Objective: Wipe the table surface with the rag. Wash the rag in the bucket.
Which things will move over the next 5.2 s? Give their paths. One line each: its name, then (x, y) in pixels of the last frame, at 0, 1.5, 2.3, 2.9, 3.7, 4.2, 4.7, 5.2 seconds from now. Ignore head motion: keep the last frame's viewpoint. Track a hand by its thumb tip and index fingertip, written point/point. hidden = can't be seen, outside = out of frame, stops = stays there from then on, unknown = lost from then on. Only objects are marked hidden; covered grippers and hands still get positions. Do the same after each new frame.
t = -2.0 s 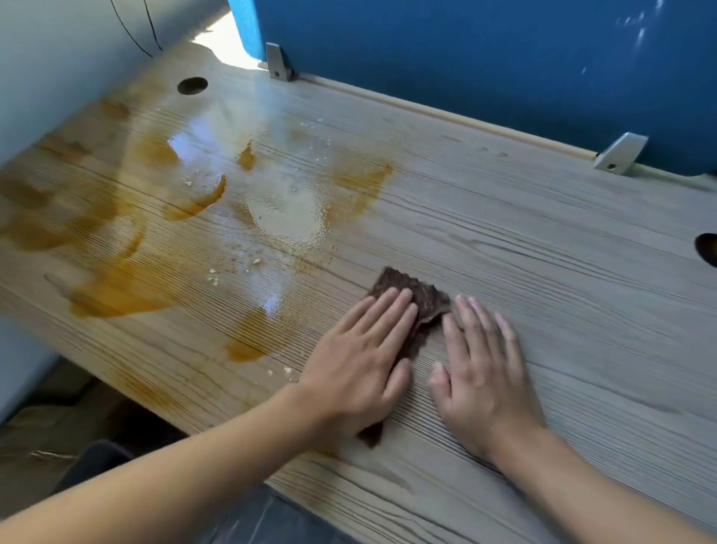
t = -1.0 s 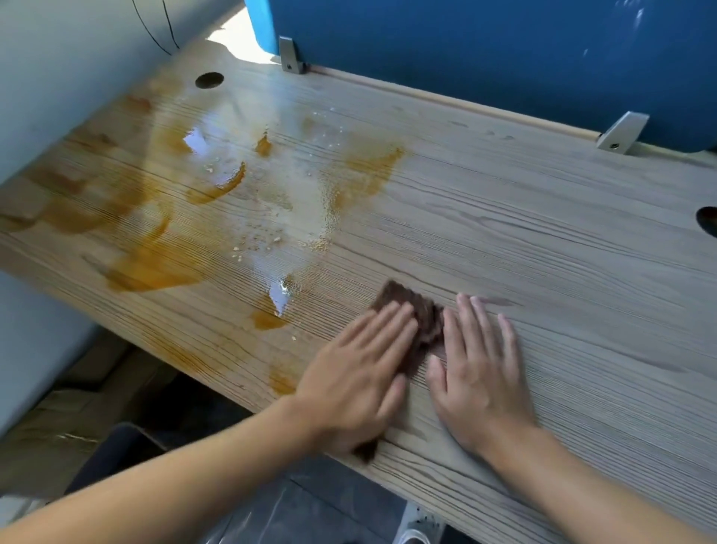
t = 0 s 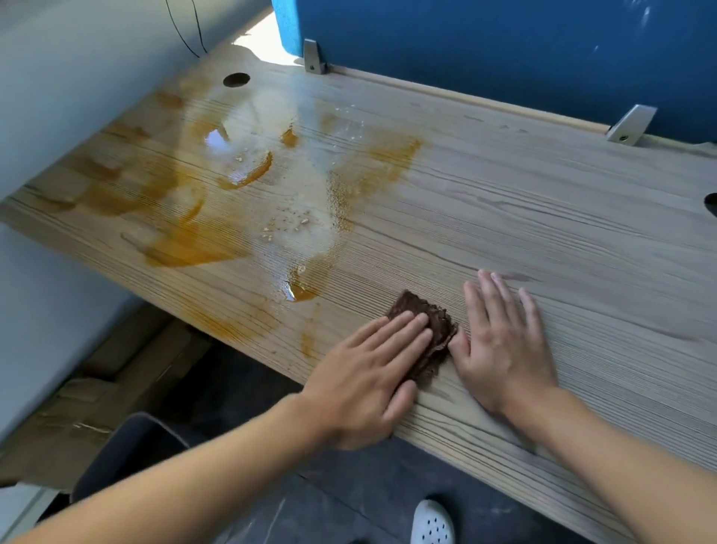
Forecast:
dark brown rag: (428, 342) (457, 346) (450, 353) (692, 291) (330, 266) outside (124, 486) (161, 466)
left hand: (413, 383)/(424, 326) (446, 344)/(446, 287) (460, 282)/(470, 261) (559, 327)/(562, 248) (327, 206)/(342, 209) outside (107, 475)/(121, 468) (146, 462)/(160, 451)
right hand: (459, 330)/(474, 289) (488, 329)/(499, 287) (444, 327)/(442, 275) (681, 267)/outside (322, 237)/(333, 226) outside (111, 481)/(112, 488) (164, 480)/(152, 446)

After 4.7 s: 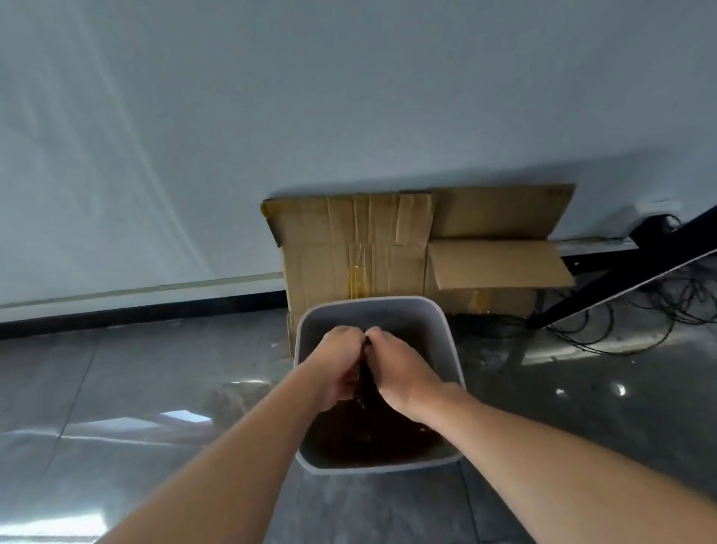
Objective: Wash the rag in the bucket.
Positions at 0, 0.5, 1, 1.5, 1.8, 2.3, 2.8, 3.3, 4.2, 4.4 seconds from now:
dark brown rag: (365, 376) (372, 380) (381, 384) (377, 378) (379, 382) (387, 374) (375, 367) (377, 381) (378, 383) (372, 385)
left hand: (362, 339)/(375, 347) (370, 359)/(388, 365) (372, 368)/(382, 371) (367, 366)/(362, 363) (379, 343)/(385, 354) (388, 351)/(388, 358) (347, 354)/(344, 353) (376, 369)/(381, 382) (377, 363)/(377, 372) (358, 351)/(372, 357)
right hand: (363, 353)/(359, 363) (363, 401)/(378, 346) (384, 371)/(383, 376) (382, 368)/(380, 359) (387, 353)/(382, 345) (394, 347)/(392, 337) (395, 372)/(406, 345) (380, 359)/(382, 368) (380, 362)/(382, 365) (372, 348)/(368, 360)

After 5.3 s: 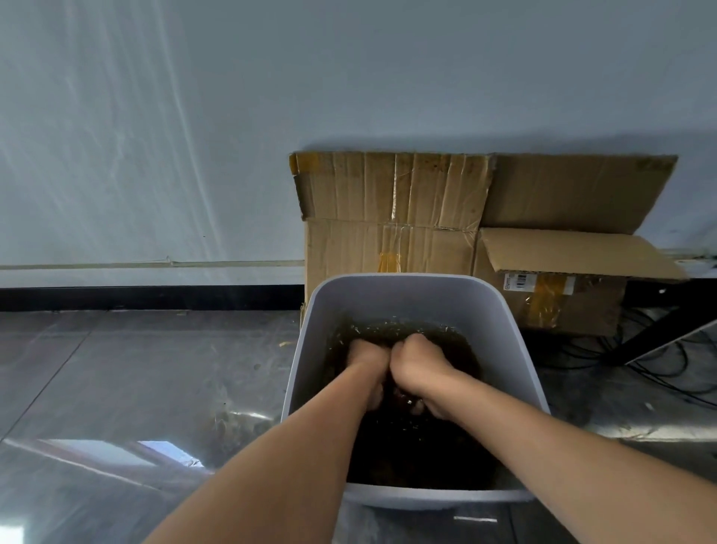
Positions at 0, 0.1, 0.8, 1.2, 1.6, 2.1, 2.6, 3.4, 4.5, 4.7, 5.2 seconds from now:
dark brown rag: (395, 395) (400, 385) (409, 340) (405, 396) (401, 388) (410, 395) (426, 378) (410, 385) (410, 395) (415, 396) (403, 389)
left hand: (388, 347)/(399, 355) (408, 343)/(412, 354) (395, 324)/(415, 347) (392, 377)/(390, 366) (388, 353)/(401, 362) (401, 381)/(390, 369) (427, 354)/(429, 364) (405, 364)/(396, 361) (401, 383)/(387, 366) (416, 359)/(419, 379) (401, 350)/(400, 365)
right hand: (407, 349)/(397, 367) (423, 339)/(416, 354) (411, 308)/(405, 311) (416, 387)/(412, 346) (403, 343)/(402, 364) (422, 391)/(419, 382) (439, 356)/(433, 364) (420, 361)/(423, 375) (426, 391)/(434, 357) (417, 362)/(416, 374) (423, 354)/(426, 329)

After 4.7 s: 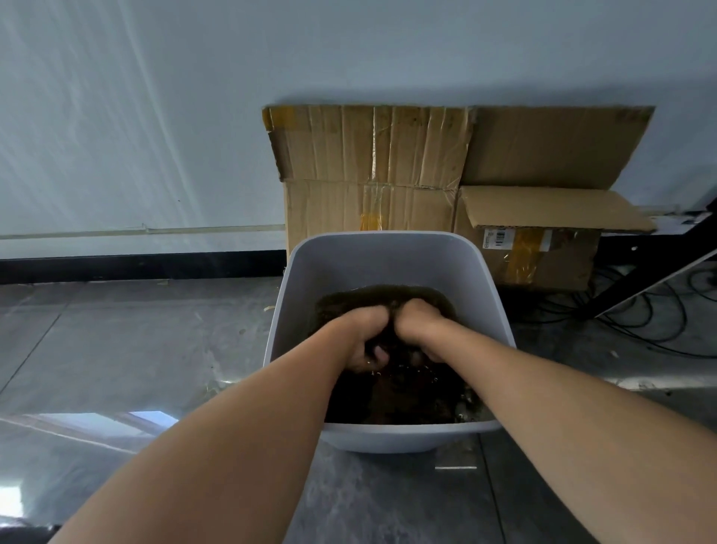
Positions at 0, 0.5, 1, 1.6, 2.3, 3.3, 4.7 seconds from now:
dark brown rag: (394, 350) (383, 344) (379, 354) (392, 316) (386, 351) (387, 362) (383, 363)
left hand: (395, 316)/(398, 335) (381, 307)/(380, 323) (361, 320)/(377, 332) (350, 273)/(359, 292) (378, 331)/(369, 328) (380, 343)/(388, 357) (388, 327)/(384, 341)
right hand: (396, 318)/(396, 330) (402, 310)/(406, 287) (377, 309)/(377, 322) (384, 285)/(381, 296) (391, 333)/(392, 328) (386, 328)/(386, 333) (388, 342)/(389, 339)

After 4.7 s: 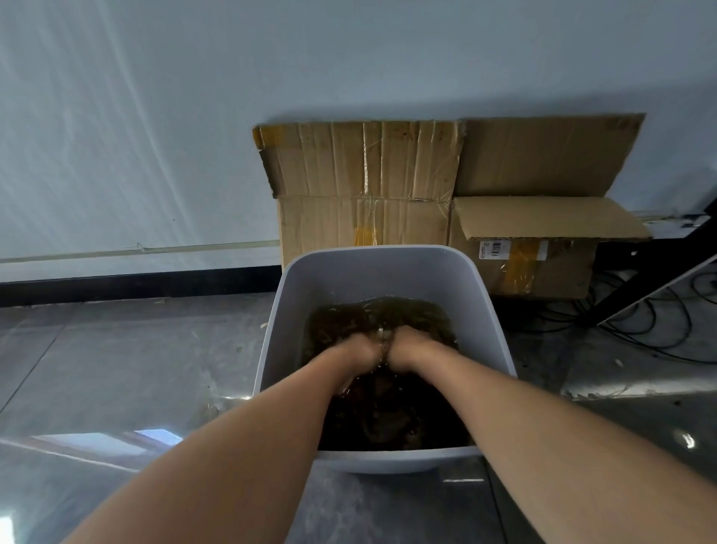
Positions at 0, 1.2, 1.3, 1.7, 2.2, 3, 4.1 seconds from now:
dark brown rag: (381, 379) (382, 358) (395, 345) (393, 339) (385, 356) (383, 364) (385, 310)
left hand: (385, 342)/(382, 356) (382, 317)/(392, 334) (394, 301)/(406, 325) (348, 282)/(370, 305) (364, 337)/(355, 329) (375, 344)/(376, 353) (352, 293)/(378, 321)
right hand: (385, 357)/(387, 354) (397, 308)/(396, 318) (410, 307)/(409, 314) (379, 307)/(375, 315) (406, 337)/(403, 305) (406, 344)/(398, 321) (365, 270)/(362, 288)

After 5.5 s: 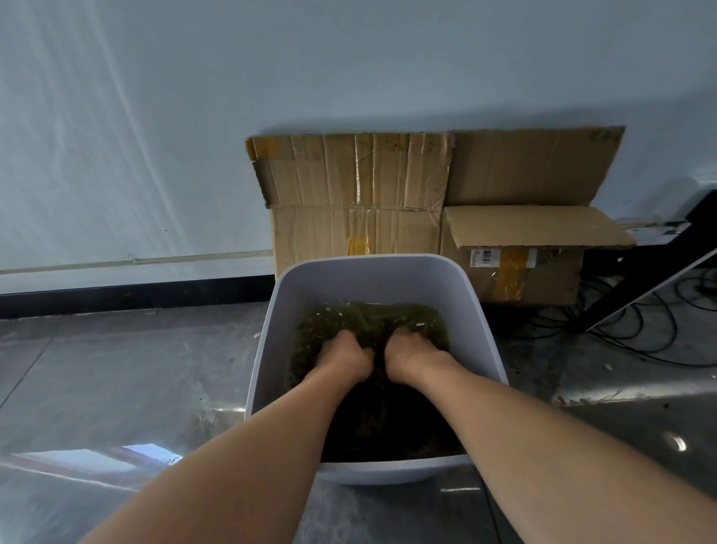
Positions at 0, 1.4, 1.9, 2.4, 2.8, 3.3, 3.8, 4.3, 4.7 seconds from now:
dark brown rag: (379, 368) (374, 358) (366, 368) (379, 352) (376, 349) (376, 382) (376, 354) (380, 374) (384, 355)
left hand: (369, 348)/(360, 355) (363, 335)/(356, 333) (360, 335)/(373, 348) (357, 297)/(367, 319) (358, 317)/(378, 330) (375, 341)/(370, 358) (379, 323)/(388, 339) (365, 352)/(369, 368) (385, 321)/(385, 341)
right hand: (388, 364)/(396, 348) (383, 334)/(385, 339) (367, 325)/(368, 340) (380, 339)/(385, 338) (364, 325)/(377, 321) (381, 356)/(406, 321) (385, 312)/(386, 327) (374, 333)/(383, 349) (400, 311)/(403, 314)

